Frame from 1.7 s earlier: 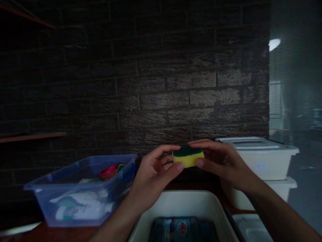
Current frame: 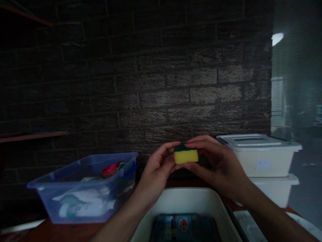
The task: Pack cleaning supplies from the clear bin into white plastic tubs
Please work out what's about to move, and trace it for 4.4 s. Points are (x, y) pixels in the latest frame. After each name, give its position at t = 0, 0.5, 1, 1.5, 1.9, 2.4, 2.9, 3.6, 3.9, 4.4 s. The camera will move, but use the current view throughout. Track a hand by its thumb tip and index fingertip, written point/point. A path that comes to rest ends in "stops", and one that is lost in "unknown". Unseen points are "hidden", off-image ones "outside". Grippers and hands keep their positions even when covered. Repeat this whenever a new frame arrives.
yellow and green sponge: (186, 154) (183, 155) (184, 152) (188, 155) (191, 154) (192, 159) (188, 159) (191, 167) (192, 161) (192, 167)
left hand: (179, 153)/(180, 143) (173, 154)/(178, 143) (181, 159)/(174, 136) (189, 171)/(180, 148) (186, 164)/(184, 144) (180, 160)/(181, 154) (193, 173)/(187, 150) (183, 158)/(187, 155) (193, 174)/(188, 149) (183, 161)/(186, 155)
right hand: (189, 167)/(187, 148) (191, 167)/(185, 152) (199, 156)/(189, 146) (192, 171)/(188, 140) (196, 165)/(192, 142) (199, 154)/(192, 144) (195, 159)/(189, 148) (192, 155)/(189, 157) (195, 154)/(189, 150) (193, 153)/(189, 163)

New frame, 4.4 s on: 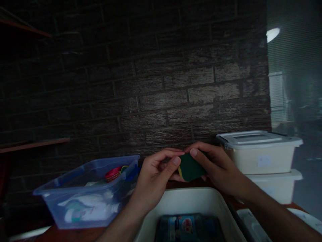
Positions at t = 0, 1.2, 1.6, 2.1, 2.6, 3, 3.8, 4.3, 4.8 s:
yellow and green sponge: (191, 167) (187, 165) (187, 166) (181, 160) (185, 155) (187, 160) (192, 157) (189, 156) (189, 153)
left hand: (182, 162)/(185, 156) (181, 158)/(183, 154) (181, 158)/(182, 153) (174, 151)/(177, 148) (186, 163)/(179, 144) (183, 160)/(182, 150) (187, 165)/(182, 144) (188, 169)/(184, 150) (181, 157)/(181, 147)
right hand: (191, 153)/(188, 163) (191, 175)/(181, 158) (195, 154)/(180, 154) (194, 176)/(184, 148) (195, 161)/(187, 143) (194, 160)/(186, 152) (196, 149)/(188, 155) (192, 170)/(183, 151) (192, 169)/(187, 145)

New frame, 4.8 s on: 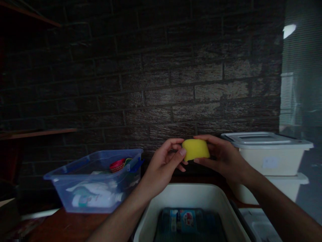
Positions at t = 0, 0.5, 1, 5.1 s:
yellow and green sponge: (195, 149) (188, 149) (187, 150) hidden
right hand: (197, 164)/(193, 141) (199, 158)/(193, 144) (200, 164)/(192, 142) unknown

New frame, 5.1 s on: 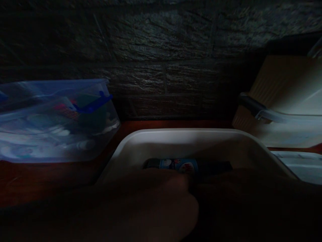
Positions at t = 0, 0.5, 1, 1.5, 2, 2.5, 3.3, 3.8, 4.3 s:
yellow and green sponge: hidden hidden (194, 236) (192, 225) (192, 225) (192, 225) (192, 225) (192, 225) hidden

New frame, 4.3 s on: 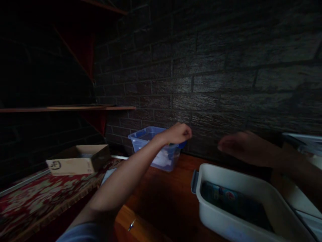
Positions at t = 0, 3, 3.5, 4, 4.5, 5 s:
white glove: (161, 155) (161, 155) (155, 151) (156, 138) (197, 122) (227, 143)
white glove: hidden hidden hidden (159, 140) (203, 130) (254, 149)
right hand: (220, 146)/(220, 152) (169, 141)/(170, 139) (169, 141)/(170, 139) (167, 137)/(169, 135) (207, 120)/(202, 124) (266, 119)/(257, 130)

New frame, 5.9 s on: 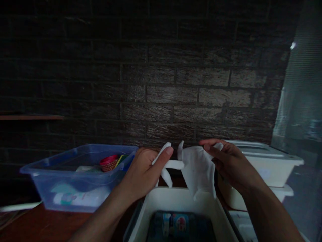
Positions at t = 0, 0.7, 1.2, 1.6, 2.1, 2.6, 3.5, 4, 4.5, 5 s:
white glove: (163, 163) (170, 167) (167, 166) (165, 165) (165, 164) (161, 158) (159, 165) (158, 164) (154, 171) (161, 180)
white glove: (198, 169) (195, 153) (194, 156) (191, 167) (188, 170) (183, 163) (182, 164) (200, 161) (198, 172) (196, 184)
left hand: (171, 151)/(166, 177) (192, 162)/(187, 158) (189, 155)/(179, 147) (189, 156)/(177, 152) (188, 156)/(176, 151) (180, 151)/(169, 149) (176, 148)/(171, 146) (172, 150)/(173, 147) (167, 158)/(172, 165) (186, 157)/(186, 160)
right hand: (205, 145)/(202, 142) (207, 139)/(200, 136) (205, 140)/(197, 138) (199, 156)/(193, 150) (192, 163)/(186, 163) (205, 155)/(206, 158) (189, 169)/(182, 144) (205, 144)/(203, 154) unknown

